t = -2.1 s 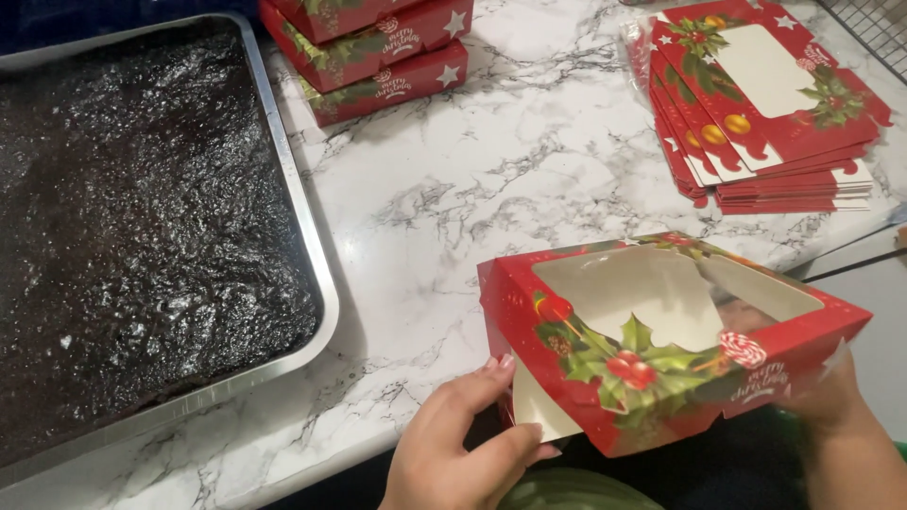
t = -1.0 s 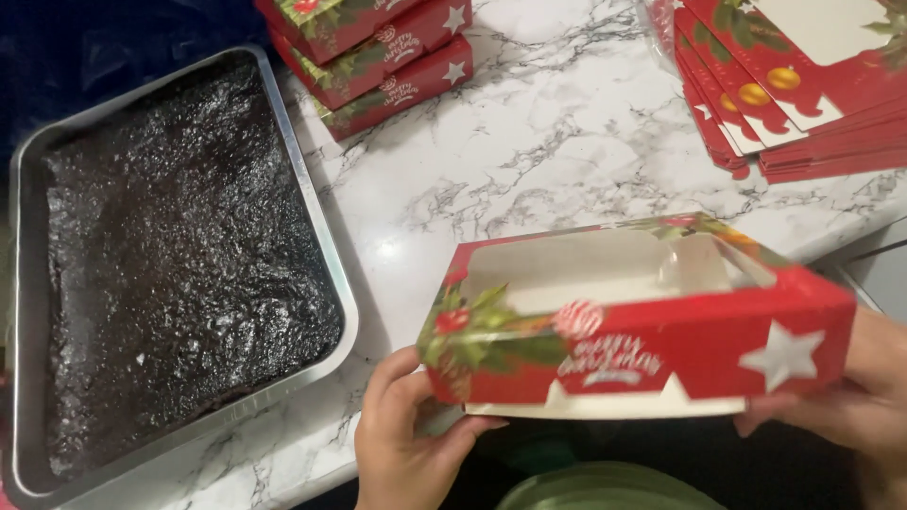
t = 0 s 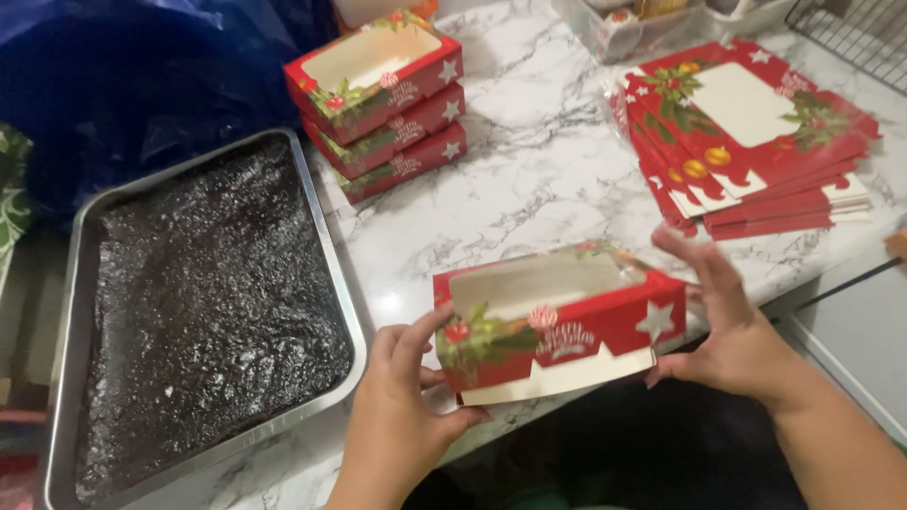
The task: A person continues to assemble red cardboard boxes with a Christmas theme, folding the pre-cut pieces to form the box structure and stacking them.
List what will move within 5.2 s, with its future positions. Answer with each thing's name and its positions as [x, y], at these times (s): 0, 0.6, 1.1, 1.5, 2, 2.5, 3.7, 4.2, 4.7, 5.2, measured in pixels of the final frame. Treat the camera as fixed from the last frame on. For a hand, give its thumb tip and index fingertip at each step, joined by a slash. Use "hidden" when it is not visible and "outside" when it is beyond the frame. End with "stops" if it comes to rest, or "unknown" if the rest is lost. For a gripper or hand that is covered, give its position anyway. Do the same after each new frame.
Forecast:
assembled red Christmas box: [558, 323] [535, 314] [553, 296] [607, 295] [680, 293] [602, 297] [649, 407] [604, 373] [635, 371] [633, 435]
left hand: [486, 418]/[448, 309] [462, 395]/[440, 325] [496, 378]/[453, 328] [582, 384]/[566, 310] [655, 381]/[631, 317] [620, 363]/[646, 328] [545, 407]/[486, 298] [454, 337]/[443, 290] [443, 356]/[482, 299] [484, 438]/[486, 442]
right hand: [656, 374]/[692, 250] [638, 379]/[635, 316] [608, 375]/[668, 319] [618, 383]/[672, 352] [650, 386]/[658, 375] [628, 383]/[660, 363] [731, 414]/[729, 305] [725, 384]/[713, 251] [734, 419]/[719, 327] [755, 434]/[762, 341]

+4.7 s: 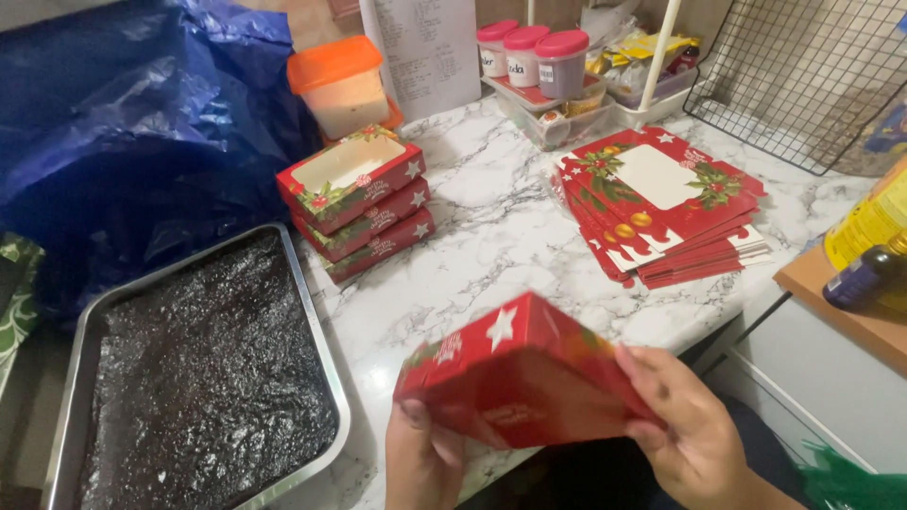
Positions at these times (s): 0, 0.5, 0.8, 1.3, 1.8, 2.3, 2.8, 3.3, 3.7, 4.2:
assembled red Christmas box: [522, 375] [497, 425] [419, 284] [278, 170] [264, 168] [296, 162] [376, 126] stops
flat red Christmas box blank: [659, 184] [659, 184] [659, 184] [659, 184] [659, 184] [659, 184] [666, 184] [687, 196] [611, 255] [578, 214]
left hand: [404, 395]/[440, 348] [440, 462]/[445, 470] [423, 391]/[366, 350] [262, 191]/[241, 225] [261, 197]/[248, 223] [269, 202]/[287, 231] [394, 246]/[343, 196] [550, 290]/[529, 259] [495, 280]/[512, 264] [500, 280]/[489, 246]
right hand: [640, 425]/[621, 351] [655, 433]/[640, 354] [571, 263]/[555, 245] [405, 178]/[375, 140] [376, 142]/[371, 159] [401, 184]/[388, 193] [586, 228]/[618, 191] [686, 234]/[657, 199] [639, 318]/[605, 303] [669, 263]/[699, 216]

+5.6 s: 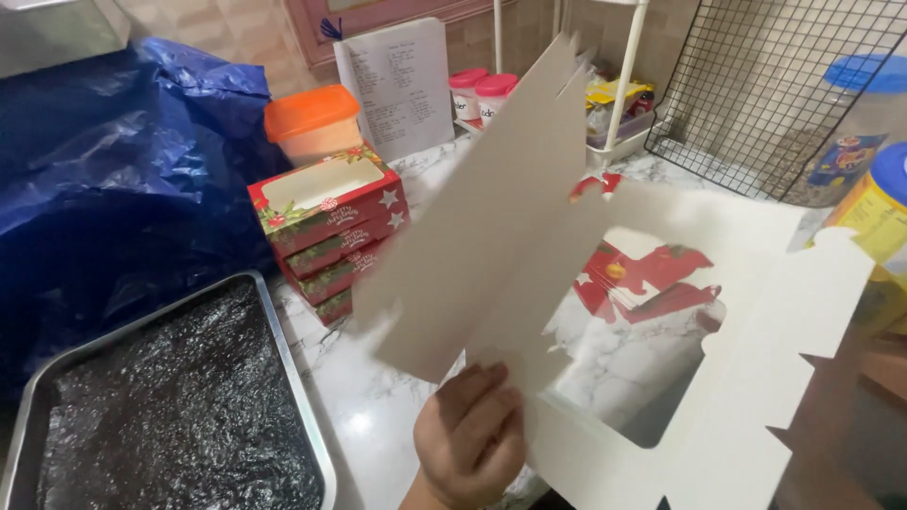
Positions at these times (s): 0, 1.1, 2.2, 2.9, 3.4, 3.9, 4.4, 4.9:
flat red Christmas box blank: [595, 312] [517, 285] [531, 294] [539, 285] [553, 300] [536, 300] [567, 297] [576, 301]
left hand: [501, 398]/[509, 390] [454, 326]/[450, 308] [528, 356]/[522, 308] [542, 347]/[555, 325] [518, 337]/[530, 330] [522, 334]/[522, 333] [440, 324]/[397, 315] [483, 345]/[461, 323]
right hand: [746, 394]/[781, 287] [588, 325]/[600, 306] [609, 327]/[625, 279] [606, 341]/[577, 332] [609, 337]/[599, 326] [625, 327]/[618, 331] [652, 300]/[638, 294] [558, 402]/[564, 324]

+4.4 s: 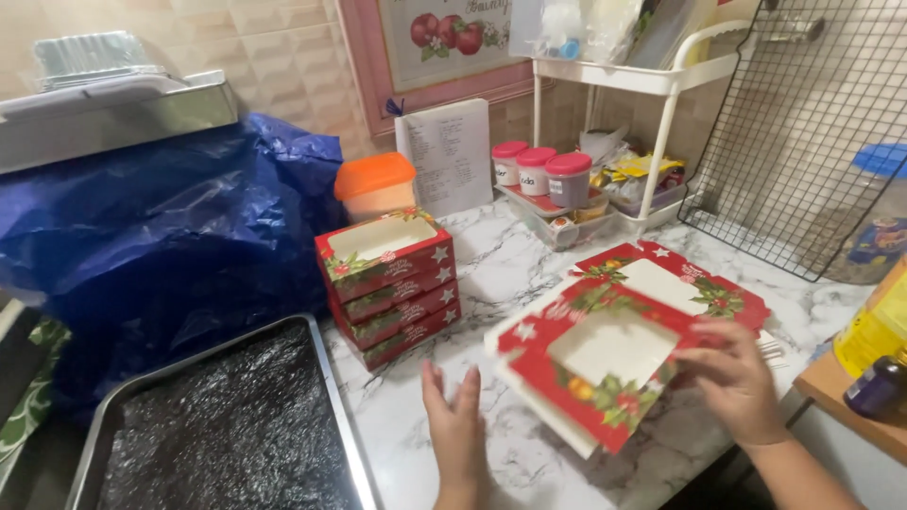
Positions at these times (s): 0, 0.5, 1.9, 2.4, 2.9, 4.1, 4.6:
flat red Christmas box blank: [602, 354] [610, 363] [594, 333] [612, 345] [600, 330] [595, 354] [595, 347]
left hand: [477, 373]/[432, 363] [517, 398]/[495, 375] [536, 435]/[556, 431] [543, 417]/[557, 400] [529, 397]/[531, 395] [522, 467]/[561, 452] [536, 462]/[541, 481]
right hand: [687, 365]/[673, 357] [592, 465]/[598, 382] [668, 397]/[676, 353] [597, 412]/[591, 418] [574, 393]/[562, 374] [700, 421]/[687, 413] [619, 490]/[605, 470]

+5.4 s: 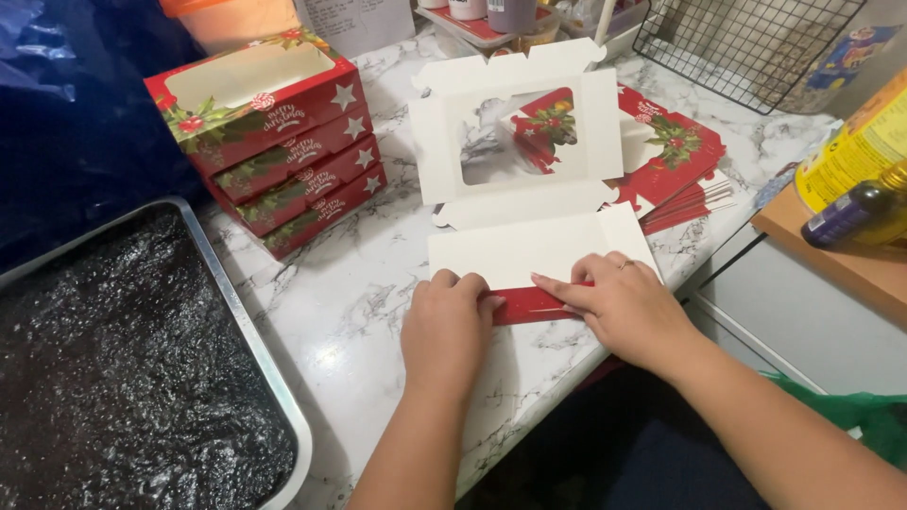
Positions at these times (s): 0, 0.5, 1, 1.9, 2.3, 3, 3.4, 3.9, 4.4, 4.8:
flat red Christmas box blank: [527, 195] [528, 201] [538, 201] [549, 259] [483, 281] [475, 284] [478, 278] [488, 271] [530, 277] [511, 261]
left hand: [492, 301]/[484, 295] [557, 356]/[537, 299] [523, 329]/[523, 273] [618, 360]/[618, 357] [548, 364]/[557, 330] [528, 352]/[552, 317] [567, 387]/[573, 338] [559, 364]/[588, 305] [472, 374]/[495, 379] [453, 362]/[481, 372]
right hand: [566, 306]/[545, 288] [563, 325]/[544, 282] [571, 343]/[548, 282] [762, 291]/[750, 291] [605, 390]/[591, 338] [599, 333]/[589, 316] [589, 337]/[563, 308] [616, 391]/[595, 305] [663, 452]/[633, 387] [635, 344]/[589, 361]

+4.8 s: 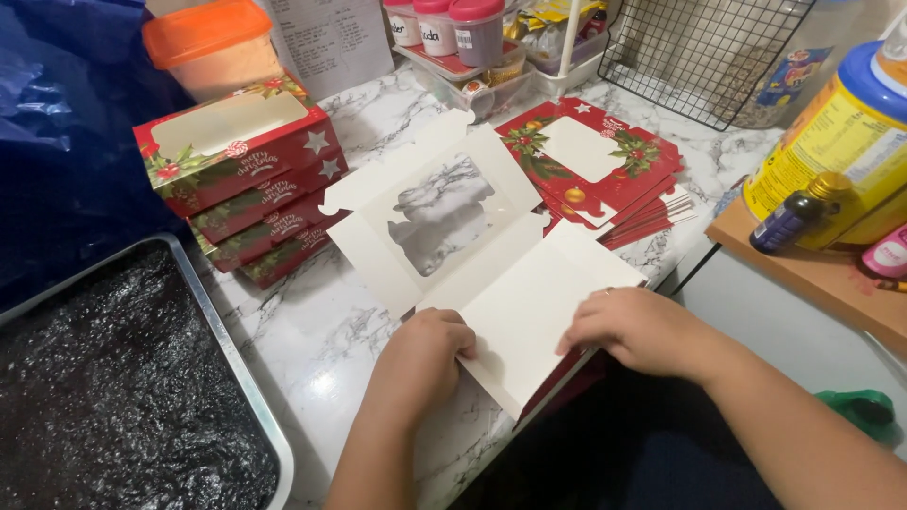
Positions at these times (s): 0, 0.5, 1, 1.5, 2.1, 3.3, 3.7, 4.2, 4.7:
flat red Christmas box blank: [485, 266] [479, 270] [463, 275] [566, 210] [498, 222] [497, 227] [487, 253] [492, 236] [488, 261]
left hand: [435, 361]/[461, 369] [409, 337]/[444, 325] [390, 286]/[369, 281] [535, 410]/[532, 349] [421, 281]/[309, 238] [447, 298]/[395, 254] [441, 317]/[387, 274] [443, 330]/[433, 262] [495, 301]/[514, 255]
right hand: [600, 336]/[561, 354] [590, 370]/[559, 380] [588, 380]/[559, 385] [517, 408]/[522, 289] [573, 268]/[575, 238] [550, 279]/[572, 224] [558, 302]/[578, 240] [558, 281]/[570, 209] [557, 304]/[556, 233]

